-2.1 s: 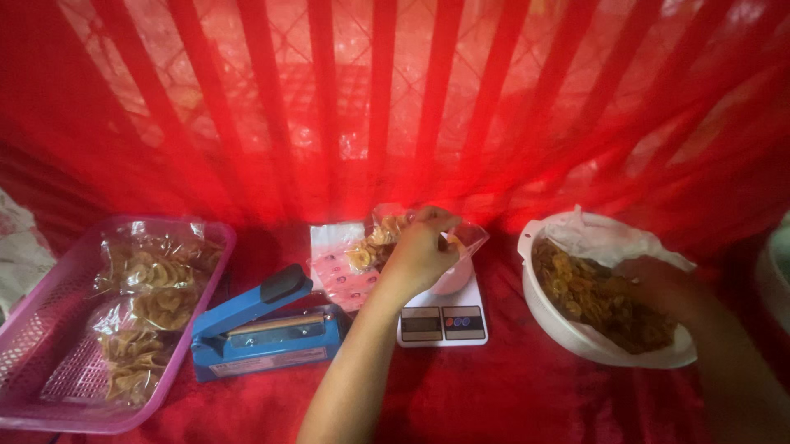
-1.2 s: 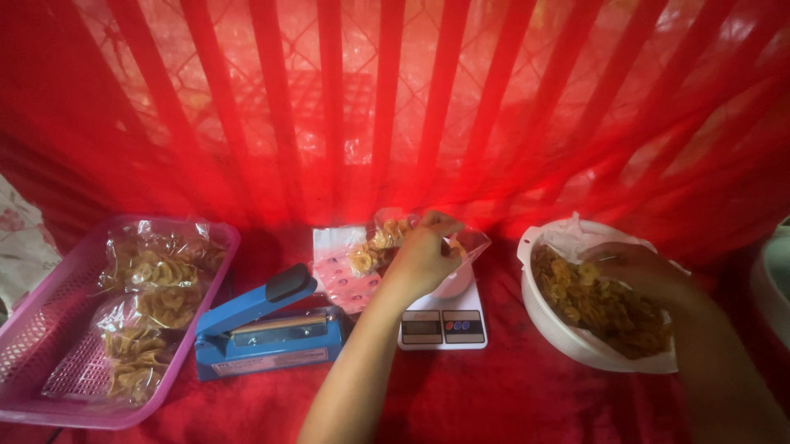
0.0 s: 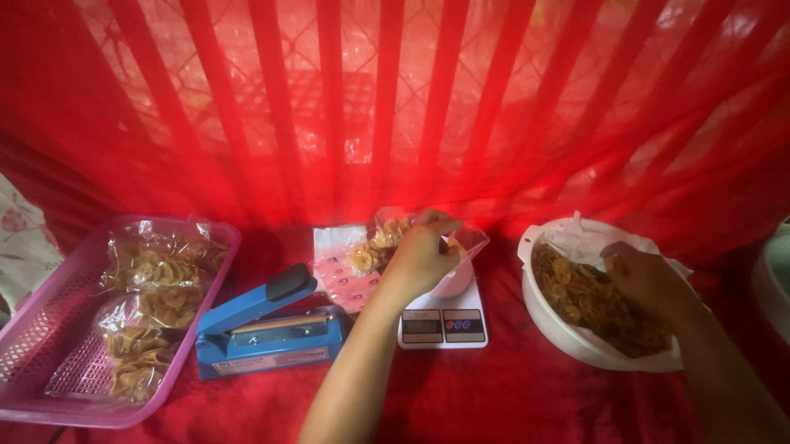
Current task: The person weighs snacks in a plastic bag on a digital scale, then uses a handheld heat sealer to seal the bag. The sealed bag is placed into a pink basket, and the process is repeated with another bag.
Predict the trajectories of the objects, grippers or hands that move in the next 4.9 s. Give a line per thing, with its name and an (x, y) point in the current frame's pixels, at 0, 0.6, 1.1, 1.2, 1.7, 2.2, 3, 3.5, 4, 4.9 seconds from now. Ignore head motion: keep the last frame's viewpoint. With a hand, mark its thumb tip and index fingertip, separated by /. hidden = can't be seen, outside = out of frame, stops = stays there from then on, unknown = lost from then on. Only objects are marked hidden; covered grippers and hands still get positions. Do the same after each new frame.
pinch of banana chips: hidden hidden hidden hidden (602, 249) (576, 247) (565, 244) (544, 226) (555, 228) (462, 233)
left hand: (456, 251)/(461, 224) (457, 250)/(461, 228) (458, 248)/(461, 226) (459, 249)/(462, 226) (462, 252)/(464, 232) (464, 252)/(468, 229) (465, 254)/(476, 230) (465, 261)/(472, 232) (465, 256)/(470, 227) (440, 243)/(456, 219)
right hand: (609, 261)/(606, 255) (626, 292)/(621, 283) (625, 291)/(623, 284) (626, 289)/(624, 282) (613, 254)/(604, 247) (585, 252)/(578, 244) (579, 250)/(574, 244) (535, 232)/(528, 222) (553, 231)/(553, 228) (480, 259)/(467, 246)

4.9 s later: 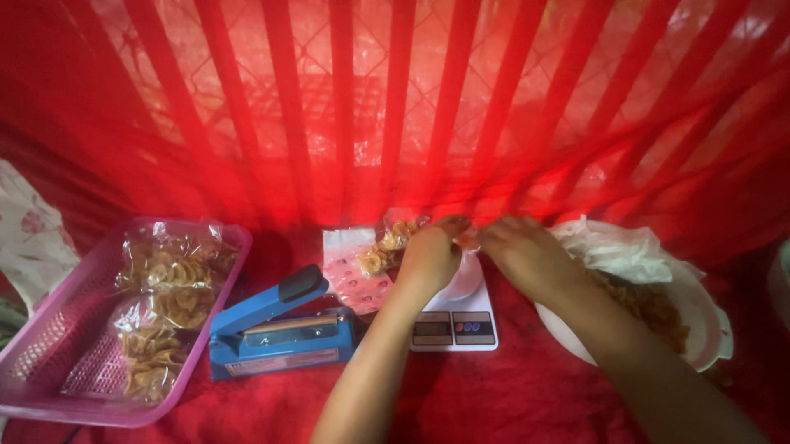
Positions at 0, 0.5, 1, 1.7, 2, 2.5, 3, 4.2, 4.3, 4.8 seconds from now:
small clear plastic bag: (465, 243) (464, 253) (467, 254) (455, 249) (458, 245) (463, 249) (467, 254) (462, 268) (460, 265) (462, 247)
pinch of banana chips: (475, 234) (472, 248) (470, 261) hidden hidden hidden hidden hidden hidden hidden
pinch of banana chips: hidden hidden hidden hidden hidden hidden hidden (477, 244) (457, 264) hidden
left hand: (453, 244)/(469, 220) (454, 242)/(469, 210) (444, 238)/(462, 209) (447, 254)/(458, 230) (450, 249)/(462, 220) (456, 251)/(469, 222) (458, 258)/(474, 227) (460, 259)/(471, 244) (458, 257)/(473, 238) (463, 251)/(471, 222)
right hand: (493, 260)/(480, 248) (496, 227)/(476, 233) (487, 243)/(477, 239) (638, 300)/(637, 293) (657, 293)/(651, 282) (642, 284)/(638, 285) (637, 302)/(633, 299) (484, 243)/(474, 236) (481, 244)/(471, 234) (661, 284)/(652, 279)

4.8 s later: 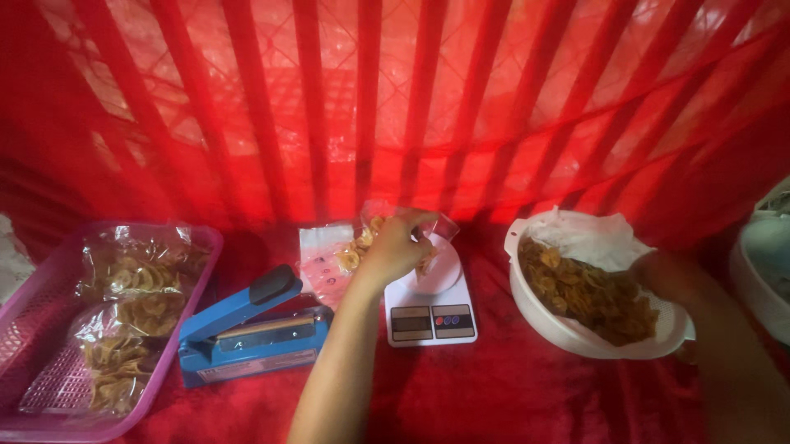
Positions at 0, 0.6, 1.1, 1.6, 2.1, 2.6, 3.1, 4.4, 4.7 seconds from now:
small clear plastic bag: (434, 242) (440, 242) (441, 246) (441, 244) (442, 245) (441, 243) (439, 242) (439, 242) (453, 254)
pinch of banana chips: hidden hidden hidden hidden hidden hidden hidden (587, 265) (527, 245)
left hand: (435, 246)/(442, 215) (435, 251)/(441, 220) (435, 252)/(443, 220) (435, 254)/(442, 219) (436, 253)/(444, 218) (435, 251)/(441, 217) (434, 251)/(439, 217) (432, 249)/(438, 217) (448, 257)/(459, 227)
right hand: (632, 265)/(623, 261) (616, 282)/(610, 283) (616, 287)/(611, 280) (612, 287)/(609, 280) (615, 284)/(609, 275) (571, 289)/(571, 267) (613, 275)/(601, 262) (592, 263)/(589, 262) (537, 247)/(531, 242)

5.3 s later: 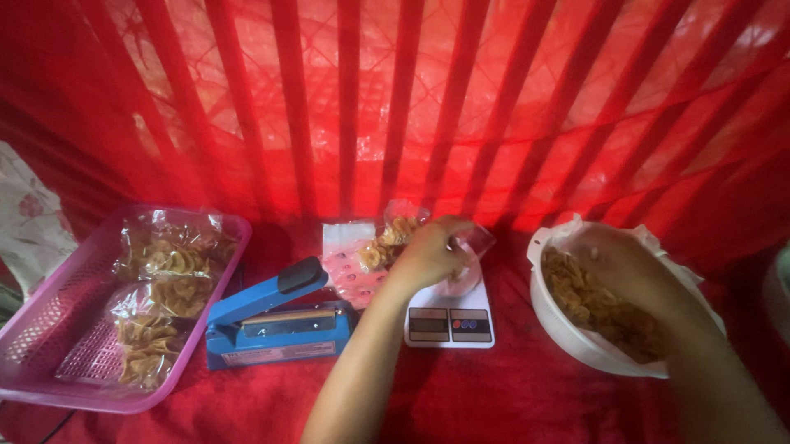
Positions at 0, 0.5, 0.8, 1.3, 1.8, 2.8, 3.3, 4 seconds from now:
small clear plastic bag: (470, 254) (468, 251) (468, 250) (469, 254) (478, 262) (467, 254) (470, 257) (487, 268)
left hand: (463, 259)/(470, 226) (462, 257)/(472, 226) (458, 256)/(469, 227) (461, 257)/(473, 228) (475, 265)/(488, 234) (459, 259)/(469, 229) (464, 261)/(475, 231) (480, 271)/(495, 244)
right hand: (564, 256)/(556, 250) (618, 287)/(609, 272) (617, 275)/(612, 271) (596, 286)/(598, 276) (585, 258)/(583, 252) (617, 271)/(611, 265) (615, 292)/(612, 287) (519, 249)/(507, 238)

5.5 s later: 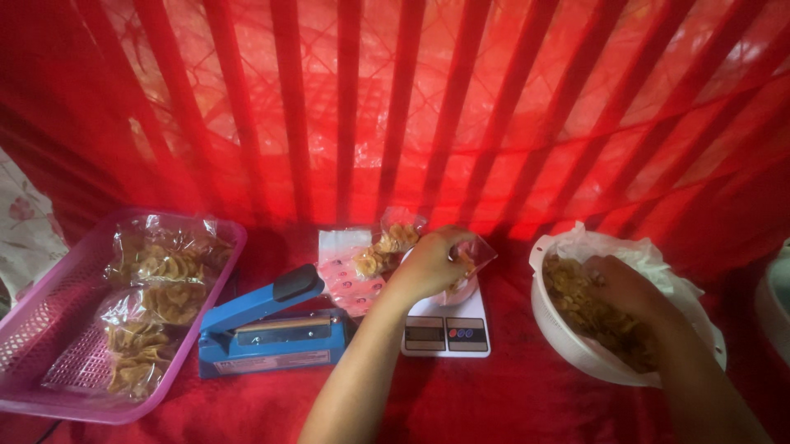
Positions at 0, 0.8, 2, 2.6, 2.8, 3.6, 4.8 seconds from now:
small clear plastic bag: (470, 261) (483, 275) (469, 263) (469, 262) (471, 263) (492, 279) (469, 261)
left hand: (463, 268)/(475, 240) (481, 282)/(490, 259) (463, 265)/(474, 238) (462, 263)/(472, 235) (463, 267)/(474, 238) (488, 283)/(502, 258) (464, 264)/(473, 235)
right hand: (587, 288)/(582, 274) (506, 264)/(491, 254) (607, 280)/(599, 267) (625, 316)/(620, 305) (628, 328)/(622, 319) (591, 265)/(589, 258) (618, 291)/(618, 282)

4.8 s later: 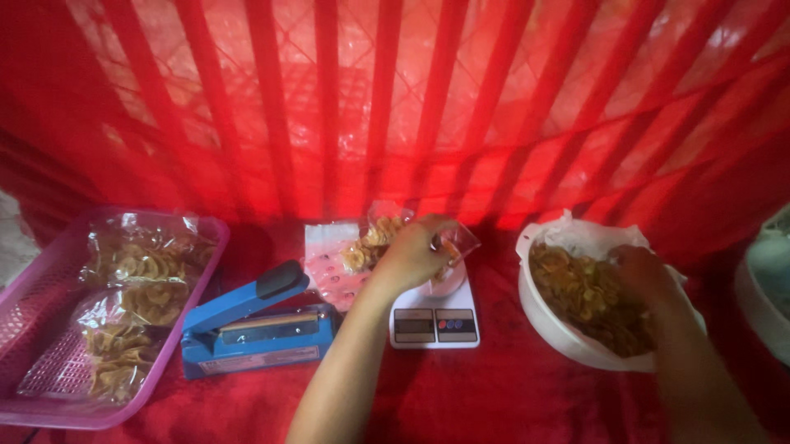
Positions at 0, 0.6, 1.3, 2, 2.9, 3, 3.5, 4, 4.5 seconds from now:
small clear plastic bag: (453, 250) (470, 262) (471, 260) (472, 265) (456, 250) (457, 250) (457, 250) (459, 250) (470, 264)
pinch of banana chips: hidden hidden hidden hidden hidden hidden hidden (608, 270) (499, 241)
left hand: (449, 253)/(457, 224) (460, 268)/(479, 240) (462, 265)/(478, 239) (469, 273)/(483, 251) (449, 252)/(459, 228) (451, 250)/(461, 228) (451, 253)/(461, 229) (454, 251)/(462, 227) (464, 267)/(480, 246)
right hand: (602, 275)/(602, 267) (615, 260)/(611, 262) (620, 293)/(616, 289) (536, 250)/(522, 237) (603, 282)/(602, 284) (599, 318)/(602, 304) (603, 288)/(597, 277) (614, 272)/(607, 280) (509, 253)/(499, 246)

